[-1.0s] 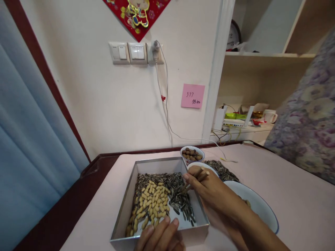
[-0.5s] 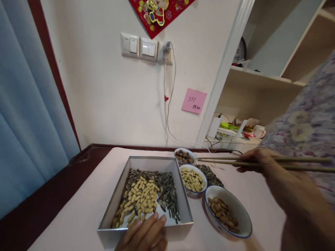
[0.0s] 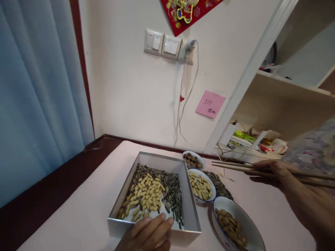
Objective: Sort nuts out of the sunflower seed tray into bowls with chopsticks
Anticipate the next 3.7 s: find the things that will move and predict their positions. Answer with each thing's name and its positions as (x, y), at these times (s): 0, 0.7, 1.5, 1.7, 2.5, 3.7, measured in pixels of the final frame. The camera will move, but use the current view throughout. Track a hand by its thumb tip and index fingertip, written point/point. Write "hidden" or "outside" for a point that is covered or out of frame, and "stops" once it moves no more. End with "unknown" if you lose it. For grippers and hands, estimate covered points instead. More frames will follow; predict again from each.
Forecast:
pair of wooden chopsticks: (272, 172) (183, 167) (276, 185) (252, 178) (183, 173) (179, 179)
right hand: (268, 161)/(254, 167) (175, 160)/(179, 172) (266, 172)/(261, 177) (254, 170)/(243, 172) (178, 165)/(178, 175) (174, 170)/(175, 180)

